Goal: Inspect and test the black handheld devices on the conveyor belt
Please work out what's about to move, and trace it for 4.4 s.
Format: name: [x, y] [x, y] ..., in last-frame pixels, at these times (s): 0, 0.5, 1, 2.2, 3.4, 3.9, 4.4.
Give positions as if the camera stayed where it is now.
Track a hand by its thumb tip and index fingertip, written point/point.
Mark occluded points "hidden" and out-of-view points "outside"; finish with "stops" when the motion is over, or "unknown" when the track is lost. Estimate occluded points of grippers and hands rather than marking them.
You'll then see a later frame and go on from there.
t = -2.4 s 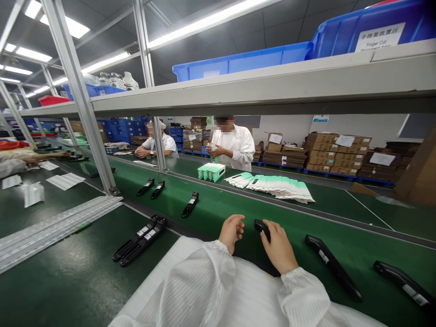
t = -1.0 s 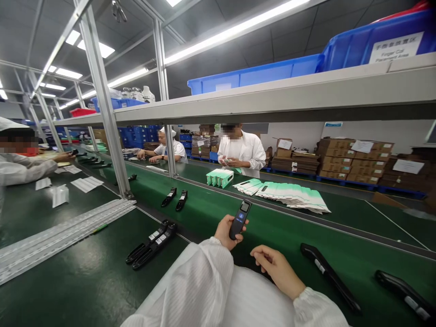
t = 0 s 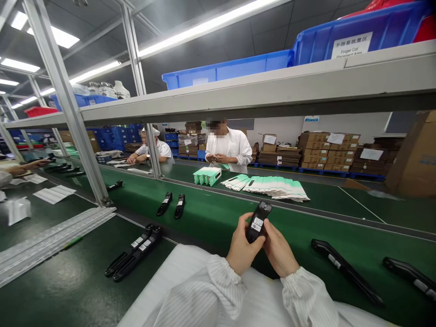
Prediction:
black handheld device: [258, 223] [257, 236] [265, 236] [350, 270] stops
black handheld device: [179, 206] [179, 206] [179, 206] [233, 224] [258, 235] [264, 242] [269, 231]
black handheld device: [164, 203] [164, 203] [164, 203] [164, 203] [212, 217] [227, 221] [239, 225]
left hand: [263, 237]/[254, 216] [228, 213]/[236, 218] [237, 220]/[238, 222] [233, 215]/[242, 218] [216, 226]/[211, 214] [225, 213]/[234, 216] [238, 216]/[249, 220]
right hand: [265, 219]/[253, 217] [265, 220]/[254, 223] [269, 238]/[268, 229] [258, 229]/[255, 228] [268, 219]/[255, 218] [261, 229]/[260, 237] [269, 232]/[267, 222]

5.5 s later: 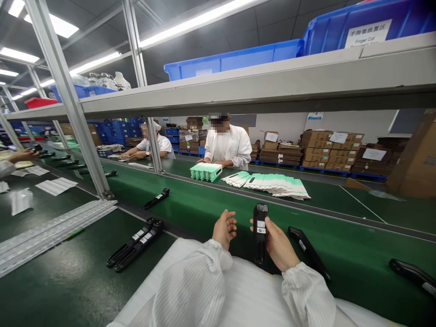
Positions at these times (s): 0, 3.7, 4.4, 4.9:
black handheld device: [260, 233] [352, 252] hidden hidden
black handheld device: [157, 198] [157, 198] [157, 198] [230, 225]

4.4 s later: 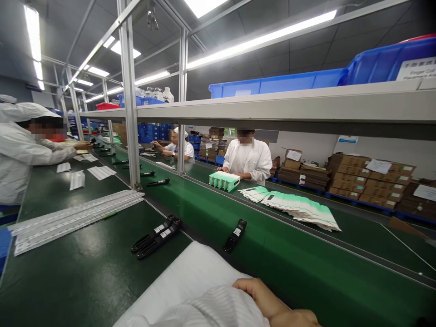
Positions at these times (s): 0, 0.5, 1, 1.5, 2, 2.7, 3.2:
black handheld device: [235, 236] [251, 236] [263, 235] [270, 228] [288, 240] [283, 250] [284, 250]

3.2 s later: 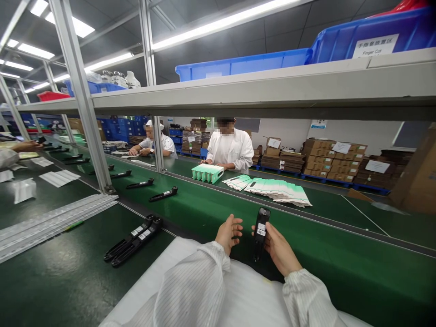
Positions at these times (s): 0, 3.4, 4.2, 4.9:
black handheld device: [260, 233] [363, 281] stops
black handheld device: [163, 194] [163, 194] [233, 220] [260, 223]
left hand: [233, 214]/[241, 222] [253, 235]/[254, 222] [231, 210]/[242, 215] [262, 235]/[256, 214]

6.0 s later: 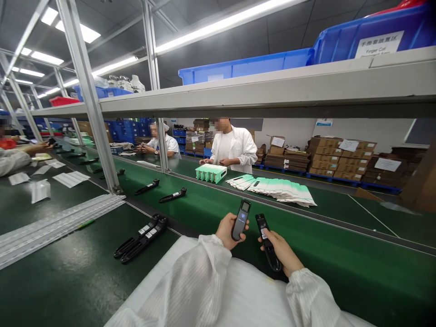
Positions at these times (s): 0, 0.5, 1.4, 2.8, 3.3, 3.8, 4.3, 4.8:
black handheld device: [268, 242] [271, 229] [349, 273] stops
black handheld device: [240, 220] [251, 215] [259, 233] [271, 234] [431, 297] stops
black handheld device: [172, 195] [172, 195] [172, 195] [172, 195] [218, 213] [241, 220] [257, 213] [268, 232]
left hand: [238, 215]/[246, 219] [254, 223]/[252, 219] [223, 210]/[229, 215] [245, 224]/[247, 226] [218, 221]/[219, 211] [241, 215]/[250, 218] [255, 221]/[255, 219] [258, 224]/[259, 218]
right hand: [265, 228]/[260, 235] [268, 228]/[266, 220] [266, 224]/[259, 226] [273, 236]/[273, 233] [256, 238]/[251, 232] [261, 229]/[257, 227] [268, 223]/[261, 221] [272, 221]/[262, 221]

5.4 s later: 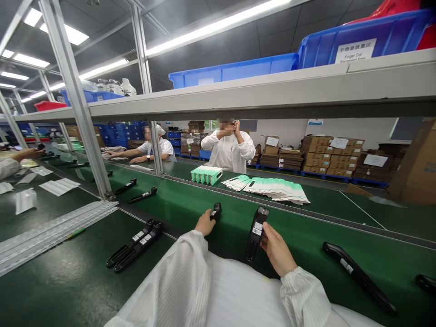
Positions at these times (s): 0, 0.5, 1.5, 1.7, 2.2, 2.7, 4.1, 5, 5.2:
black handheld device: [256, 234] [267, 230] [294, 253] stops
black handheld device: [215, 213] [239, 226] [256, 231] [256, 233] [255, 244] [262, 235] [337, 269] stops
black handheld device: [142, 195] [142, 195] [142, 195] [142, 195] [142, 195] [142, 195] [142, 195] [228, 222] [234, 224]
left hand: [214, 220]/[215, 212] [236, 214]/[248, 221] [243, 217]/[244, 213] [225, 211]/[233, 215] [230, 212]/[238, 219] [239, 222]/[242, 224] [245, 234]/[247, 229] [230, 211]/[240, 213] [235, 213]/[248, 216]
right hand: [265, 223]/[255, 223] [263, 233]/[263, 232] [264, 222]/[256, 221] [263, 222]/[256, 223] [261, 224]/[252, 231] [266, 236]/[264, 227] [240, 254]/[234, 257] [248, 236]/[245, 237] [252, 231]/[248, 232]

